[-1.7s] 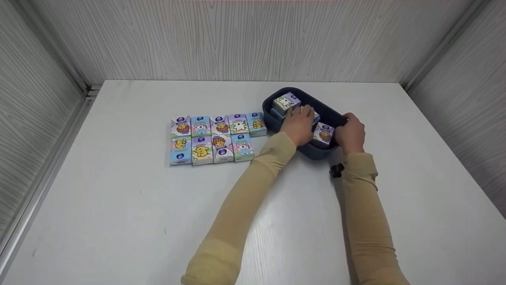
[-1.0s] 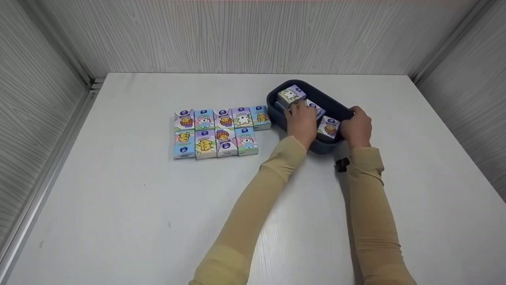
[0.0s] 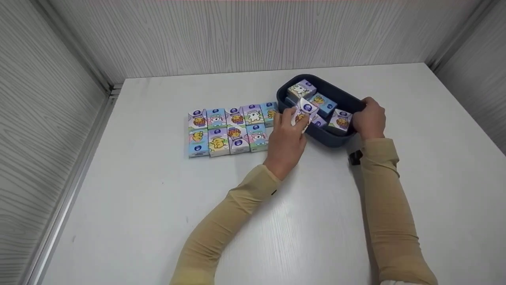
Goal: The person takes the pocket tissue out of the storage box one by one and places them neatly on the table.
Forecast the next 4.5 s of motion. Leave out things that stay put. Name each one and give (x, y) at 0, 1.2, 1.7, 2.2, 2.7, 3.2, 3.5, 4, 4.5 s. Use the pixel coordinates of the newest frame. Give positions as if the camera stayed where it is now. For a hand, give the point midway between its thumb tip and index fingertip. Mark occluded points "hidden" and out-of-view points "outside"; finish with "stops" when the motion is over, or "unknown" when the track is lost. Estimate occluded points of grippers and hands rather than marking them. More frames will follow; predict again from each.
purple and white tissue pack with orange cartoon: (304, 114) (277, 135) (275, 133) (275, 132) hidden hidden hidden hidden hidden
left hand: (302, 121) (281, 139) (278, 136) (279, 131) (302, 106) (301, 94) (300, 95) (303, 100) (304, 95)

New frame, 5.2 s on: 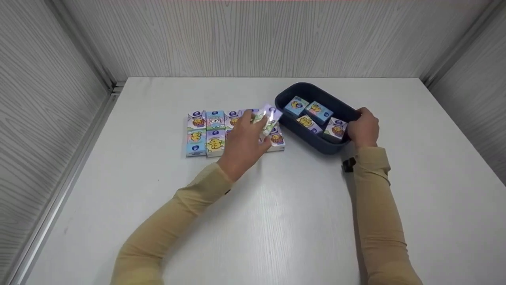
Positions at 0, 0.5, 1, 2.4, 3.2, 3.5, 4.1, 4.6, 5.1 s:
lilac tissue pack with white cartoon: (266, 120) (197, 174) (194, 172) stops
lilac tissue pack with yellow cartoon: (309, 124) (309, 124) (309, 124) (309, 124) hidden hidden hidden hidden (329, 105)
left hand: (264, 124) (197, 177) (197, 176) (308, 136) (317, 124) (316, 122) (317, 115) (323, 113) (328, 108)

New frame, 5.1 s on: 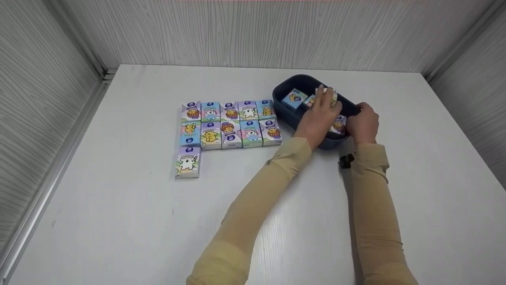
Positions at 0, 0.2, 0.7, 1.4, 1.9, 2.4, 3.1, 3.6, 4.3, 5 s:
lilac tissue pack with yellow cartoon: (329, 98) (329, 97) (309, 126) (236, 165) (210, 160) stops
left hand: (327, 102) (328, 100) (309, 131) (240, 175) (222, 167) (223, 168) (297, 109) (299, 99) (299, 105) (301, 94)

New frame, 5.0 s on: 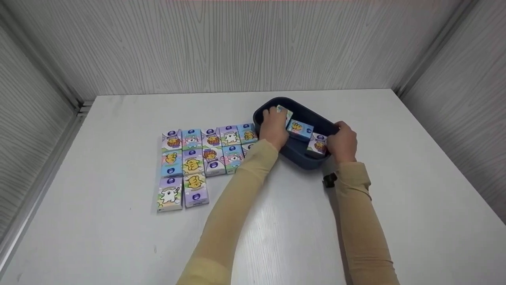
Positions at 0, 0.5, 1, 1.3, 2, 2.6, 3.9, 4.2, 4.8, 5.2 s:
blue tissue pack with yellow and purple cartoon: (282, 116) (272, 131) (238, 185) (226, 187) (217, 184) stops
left hand: (281, 116) (274, 133) (242, 189) (231, 191) (219, 194) (222, 194) (319, 147) (320, 141) (317, 148) (315, 140)

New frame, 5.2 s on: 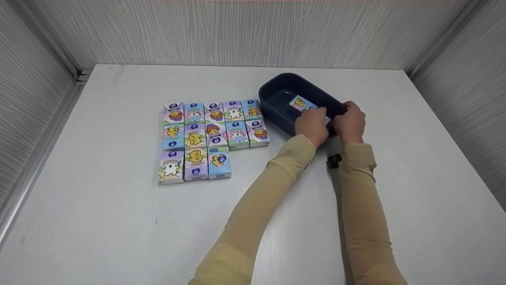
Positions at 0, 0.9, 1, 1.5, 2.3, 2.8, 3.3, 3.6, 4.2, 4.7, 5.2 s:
purple and white tissue pack with orange cartoon: (323, 122) (320, 106) (316, 108) (274, 163) (243, 159) (243, 159) (242, 158) (242, 158) (247, 158) stops
left hand: (321, 119) (317, 110) (313, 113) (279, 164) (251, 161) (249, 163) (262, 151) (298, 129) (310, 113) stops

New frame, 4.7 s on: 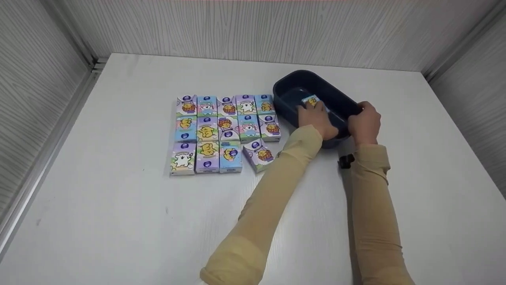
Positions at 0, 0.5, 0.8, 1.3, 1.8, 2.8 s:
blue tissue pack with yellow cartoon: (315, 105) (315, 108) (316, 110) (322, 109) (328, 107) (287, 162)
left hand: (325, 115) (325, 113) (324, 117) (325, 112) (331, 102) (292, 157)

